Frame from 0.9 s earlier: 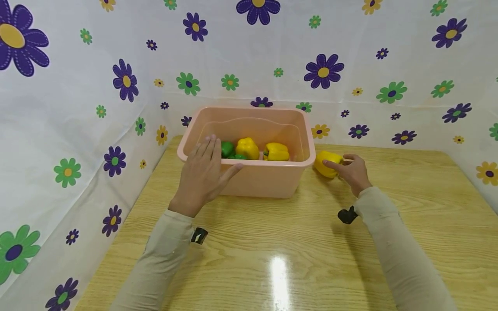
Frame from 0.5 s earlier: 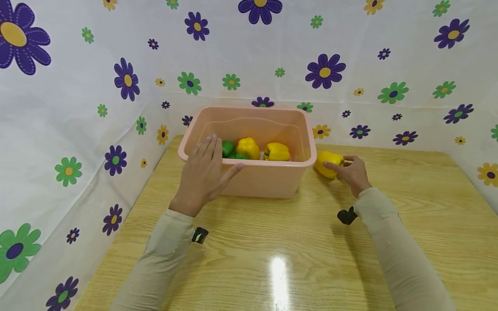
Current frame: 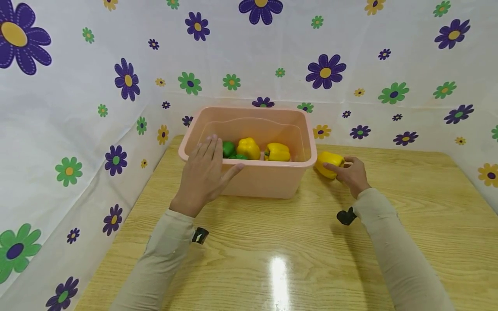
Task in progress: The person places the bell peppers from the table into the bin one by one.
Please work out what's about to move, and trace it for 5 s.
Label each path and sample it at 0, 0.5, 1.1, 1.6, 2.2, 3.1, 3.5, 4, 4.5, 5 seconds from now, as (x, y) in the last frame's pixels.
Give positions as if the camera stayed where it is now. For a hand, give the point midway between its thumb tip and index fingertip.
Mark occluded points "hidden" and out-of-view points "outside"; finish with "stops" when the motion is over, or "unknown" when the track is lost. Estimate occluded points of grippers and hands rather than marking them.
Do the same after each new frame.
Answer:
yellow bell pepper: (329, 164) (329, 164) (334, 161) (343, 146) (340, 125) (321, 114) (311, 113) (302, 114) (298, 115) (231, 139)
right hand: (322, 160) (323, 161) (328, 158) (336, 143) (333, 125) (316, 114) (305, 114) (297, 114) (293, 115) (301, 113)

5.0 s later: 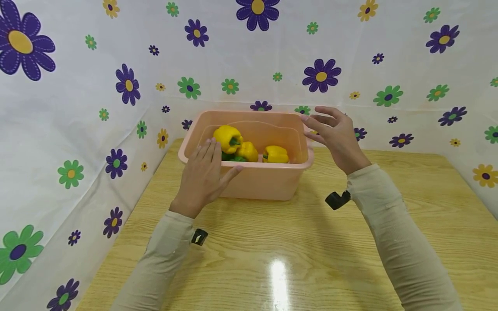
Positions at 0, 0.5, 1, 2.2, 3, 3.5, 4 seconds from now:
pink plastic bin: (247, 156) (247, 156) (250, 158) (268, 160) (306, 162) stops
right hand: (297, 116) (303, 113) (298, 118) (302, 140) unknown

